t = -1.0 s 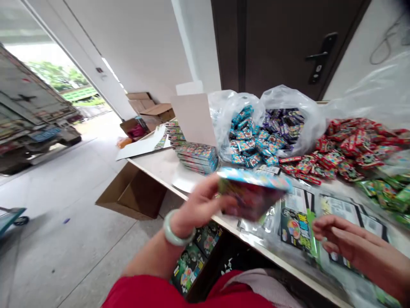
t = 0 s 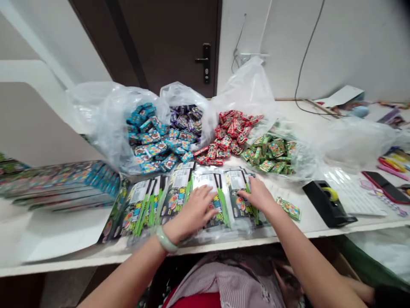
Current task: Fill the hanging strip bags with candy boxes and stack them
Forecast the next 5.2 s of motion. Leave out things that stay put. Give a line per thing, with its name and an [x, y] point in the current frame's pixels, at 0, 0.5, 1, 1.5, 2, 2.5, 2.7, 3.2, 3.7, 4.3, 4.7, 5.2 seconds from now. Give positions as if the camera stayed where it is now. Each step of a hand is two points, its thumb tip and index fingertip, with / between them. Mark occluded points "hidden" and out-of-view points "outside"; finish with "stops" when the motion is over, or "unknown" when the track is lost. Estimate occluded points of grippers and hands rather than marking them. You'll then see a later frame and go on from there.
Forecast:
black and green printed strip bag: [239, 196] [243, 193] [230, 189] [221, 191] [223, 189] [216, 197] [215, 198] [216, 236] [218, 254] [214, 255] [207, 261] [210, 260]
left hand: [214, 211]/[216, 196] [225, 218]/[228, 199] [221, 180]/[223, 180] [211, 191]/[216, 184] [206, 189]/[213, 184] [211, 190]/[213, 188] [212, 214]/[213, 206] [204, 203]/[200, 191] [208, 212]/[210, 214] [212, 214]/[211, 213] [207, 218]/[207, 225] [208, 225]/[209, 220]
right hand: [240, 192]/[245, 181] [244, 186]/[247, 191] [251, 181]/[248, 173] [227, 189]/[221, 190] [227, 180]/[222, 182] [225, 191]/[228, 195] [223, 198]/[226, 199] [228, 209]/[232, 192] [235, 213]/[238, 218] [229, 215]/[231, 214] [225, 217]/[226, 222] [229, 225]/[226, 228]

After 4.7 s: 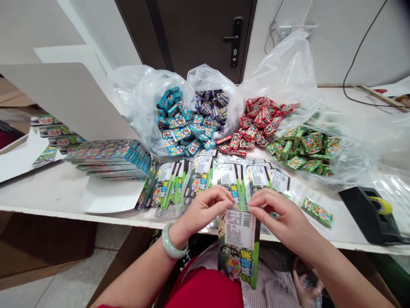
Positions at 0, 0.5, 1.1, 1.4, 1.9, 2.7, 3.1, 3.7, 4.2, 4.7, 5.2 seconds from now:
black and green printed strip bag: [238, 246] [238, 245] [245, 234] [245, 234] [252, 237] [245, 240] [247, 237] [215, 183] [215, 187] [219, 190] [215, 182]
green candy box: hidden hidden hidden hidden hidden hidden hidden [293, 161] [288, 169] [267, 182] [253, 187]
left hand: [233, 204]/[231, 211] [231, 211]/[232, 206] [236, 200]/[233, 200] [235, 198]/[232, 197] [246, 201]/[243, 201] [249, 206]/[242, 203] [247, 204]/[247, 196] [198, 168]/[192, 166] [205, 185]/[201, 168] [215, 201]/[229, 177] [215, 200]/[219, 167]
right hand: [251, 207]/[251, 212] [253, 215]/[251, 217] [293, 186]/[286, 183] [318, 188]/[320, 191] [294, 192]/[294, 196] [247, 198]/[251, 202] [240, 202]/[241, 203] [289, 164]/[297, 157] [283, 163]/[284, 159] [271, 198]/[262, 172] [256, 202]/[245, 175]

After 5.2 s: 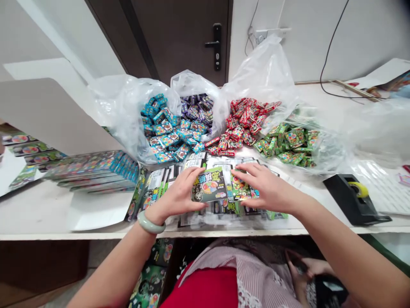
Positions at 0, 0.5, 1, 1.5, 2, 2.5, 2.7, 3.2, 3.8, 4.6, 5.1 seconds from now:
black and green printed strip bag: [204, 186] [202, 188] [203, 191] [205, 194] [210, 192] [188, 183] [186, 183] [188, 181] [198, 190] [202, 197] [193, 195]
green candy box: [240, 187] [239, 181] [236, 191] [239, 200] [235, 190] hidden hidden hidden hidden hidden hidden
red candy box: hidden hidden hidden hidden hidden hidden [255, 122] [249, 154] [245, 181] hidden hidden
left hand: [205, 203]/[207, 170] [207, 209]/[206, 172] [206, 209]/[207, 173] [206, 214]/[209, 178] [211, 212]/[211, 175] [193, 195]/[190, 166] [187, 195]/[182, 167] [191, 194]/[186, 165] [200, 207]/[198, 174] [207, 216]/[200, 178] [200, 220]/[191, 181]
right hand: [244, 201]/[231, 175] [239, 193]/[230, 169] [238, 198]/[228, 175] [245, 215]/[228, 190] [233, 205]/[227, 175] [248, 140]/[247, 138] [250, 128]/[257, 122] [254, 158]/[252, 150] [252, 193]/[239, 172] unknown

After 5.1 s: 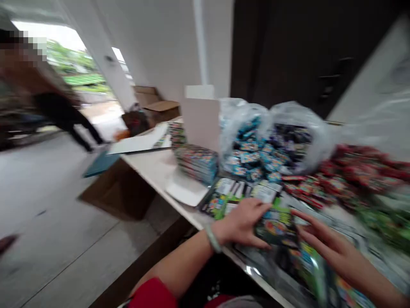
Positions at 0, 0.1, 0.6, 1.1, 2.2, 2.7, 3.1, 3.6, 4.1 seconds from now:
black and green printed strip bag: [272, 224] [259, 215] [246, 203] hidden [274, 214] [267, 218] [271, 217] [253, 200] [248, 196]
purple candy box: hidden hidden hidden [296, 144] [321, 214] [304, 226] hidden hidden hidden
blue candy box: hidden hidden hidden hidden hidden hidden hidden [277, 173] [297, 184]
left hand: [273, 257]/[274, 209] [258, 236]/[263, 197] [241, 215]/[247, 183] unknown
right hand: [304, 234]/[293, 215] [313, 201]/[306, 195] [288, 150]/[289, 148] [296, 145]/[296, 147] [323, 221]/[335, 212] [305, 227]/[298, 212] [300, 221]/[293, 213] [277, 175]/[280, 172] [300, 186]/[298, 185]

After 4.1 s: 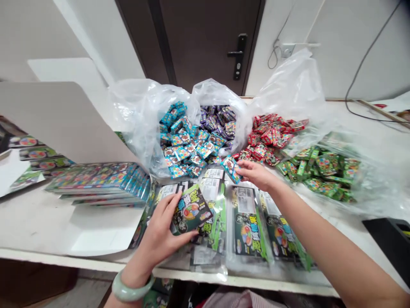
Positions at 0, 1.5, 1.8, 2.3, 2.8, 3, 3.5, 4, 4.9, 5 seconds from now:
black and green printed strip bag: [186, 211] [229, 231] [254, 282] outside [240, 245] [261, 278] outside [258, 295] [263, 307] [263, 304]
blue candy box: [232, 169] [256, 226] [272, 229] [263, 257] [234, 202] [265, 228] [267, 261] [256, 244] [260, 256] [259, 254]
left hand: [193, 227]/[183, 193] [231, 253]/[227, 210] [253, 252]/[243, 227] [255, 283]/[243, 239] [231, 227]/[217, 200] [256, 249]/[245, 218] [260, 284]/[258, 260] [247, 275]/[240, 244] [254, 264]/[252, 260] [254, 256]/[249, 256]
right hand: [234, 171]/[233, 169] [260, 253]/[258, 213] [275, 245]/[264, 222] [266, 270]/[256, 258] [267, 236]/[267, 206] [267, 235]/[265, 211] [276, 270]/[264, 263] [273, 262]/[275, 247] [270, 260]/[272, 260] [267, 254]/[269, 254]

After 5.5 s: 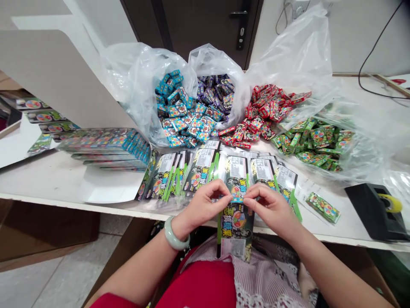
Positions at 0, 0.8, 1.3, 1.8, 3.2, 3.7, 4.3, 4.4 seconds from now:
blue candy box: [237, 200] [241, 192] [242, 191] [242, 191] [237, 196] [235, 199] stops
left hand: [232, 198]/[228, 202] [238, 206]/[240, 198] [237, 204]/[239, 197] [238, 205]/[238, 199] [232, 193]/[232, 194] [232, 197]/[229, 200] [232, 206]/[234, 206] [232, 203]/[233, 202]
right hand: [245, 201]/[247, 206] [248, 191]/[245, 194] [248, 190]/[244, 193] [247, 190]/[246, 193] [247, 201]/[239, 195] [245, 204]/[238, 200] [247, 207]/[241, 206] [248, 206]/[242, 205]

